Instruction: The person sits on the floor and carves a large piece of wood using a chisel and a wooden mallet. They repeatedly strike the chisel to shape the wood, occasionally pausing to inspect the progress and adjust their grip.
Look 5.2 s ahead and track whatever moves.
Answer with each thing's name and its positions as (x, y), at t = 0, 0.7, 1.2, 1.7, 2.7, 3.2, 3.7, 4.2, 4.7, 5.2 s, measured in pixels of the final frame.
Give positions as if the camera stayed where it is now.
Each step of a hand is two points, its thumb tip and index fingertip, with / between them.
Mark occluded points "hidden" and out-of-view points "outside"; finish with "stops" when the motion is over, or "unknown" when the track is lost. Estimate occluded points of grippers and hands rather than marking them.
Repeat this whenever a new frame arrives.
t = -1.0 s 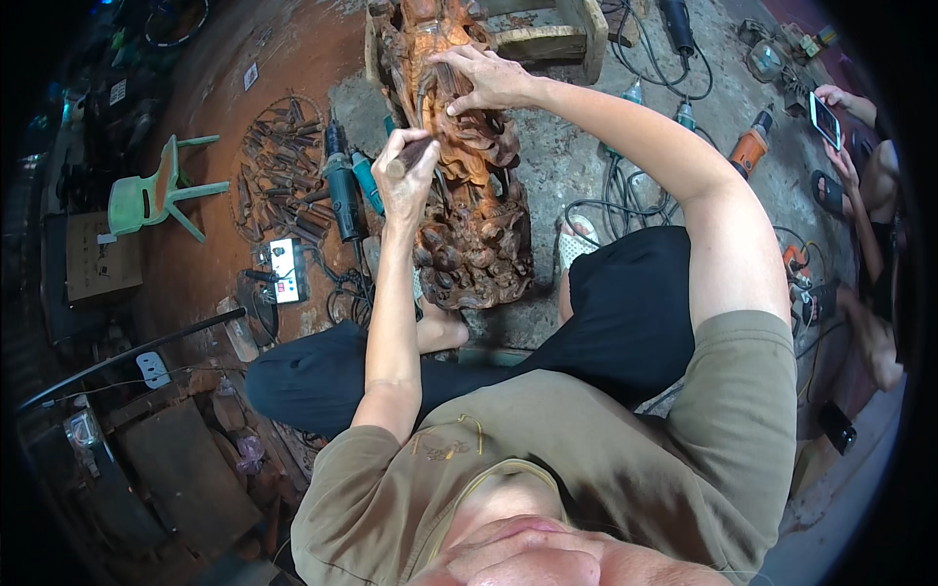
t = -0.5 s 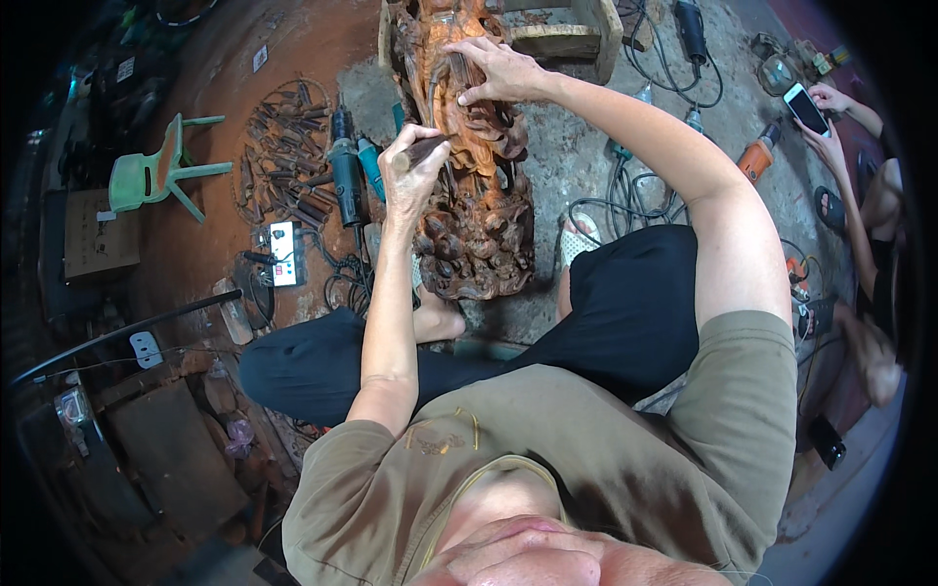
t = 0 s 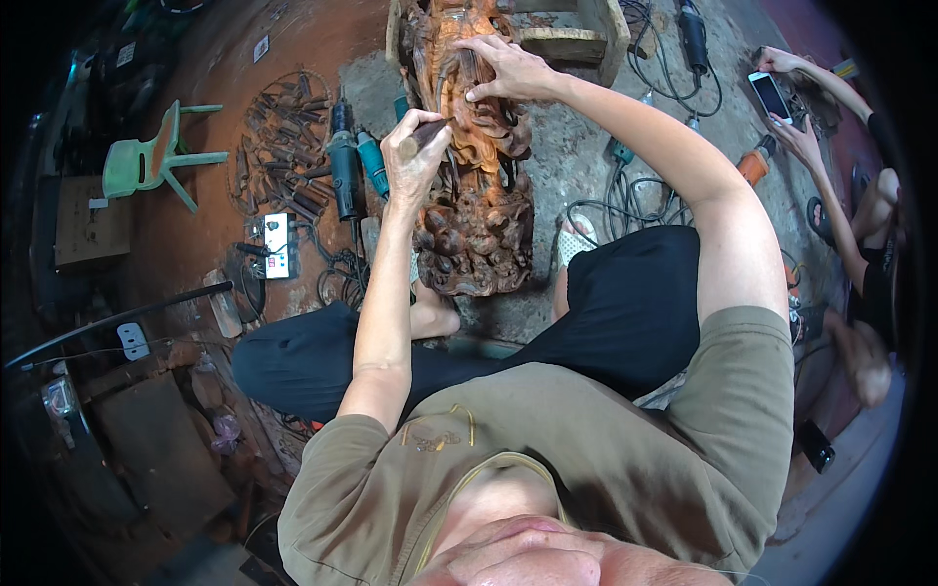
wooden-handled chisel: (425, 135) (431, 126) (435, 120) (435, 123) (436, 119) (420, 109) (420, 103) (423, 92) (408, 104) (413, 121)
left hand: (446, 128)/(437, 119) (450, 117)/(442, 106) (452, 107)/(445, 96) (454, 113)/(446, 100) (456, 116)/(451, 102) (446, 107)/(437, 92) (443, 101)/(435, 94) (446, 92)/(433, 90) (435, 100)/(424, 102) (435, 115)/(426, 114)

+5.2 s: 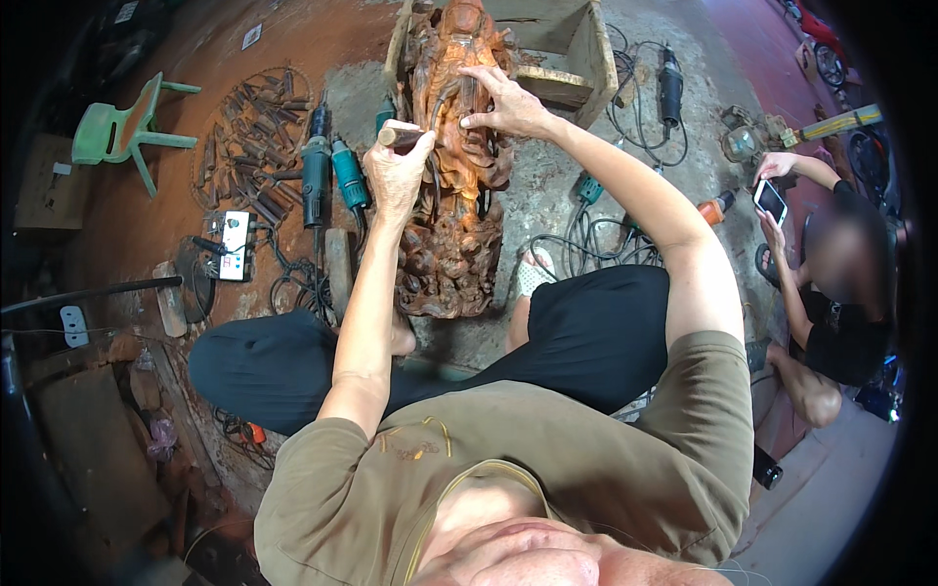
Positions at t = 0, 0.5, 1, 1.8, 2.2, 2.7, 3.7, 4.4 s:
wooden-handled chisel: (406, 138) (364, 137) (387, 127) (362, 125) (375, 112) (373, 109) (371, 117) (369, 116)
left hand: (428, 135)/(419, 133) (385, 122)/(377, 122) (409, 119)/(399, 117) (382, 111)/(374, 112) (395, 97)/(387, 98) (391, 95)/(386, 91) stops
right hand: (461, 125)/(462, 70) (464, 127)/(461, 71) (466, 127)/(463, 71) (464, 127)/(462, 71) (465, 126)/(462, 72) (464, 126)/(461, 71) (432, 83)/(418, 60) (418, 164)/(437, 150)

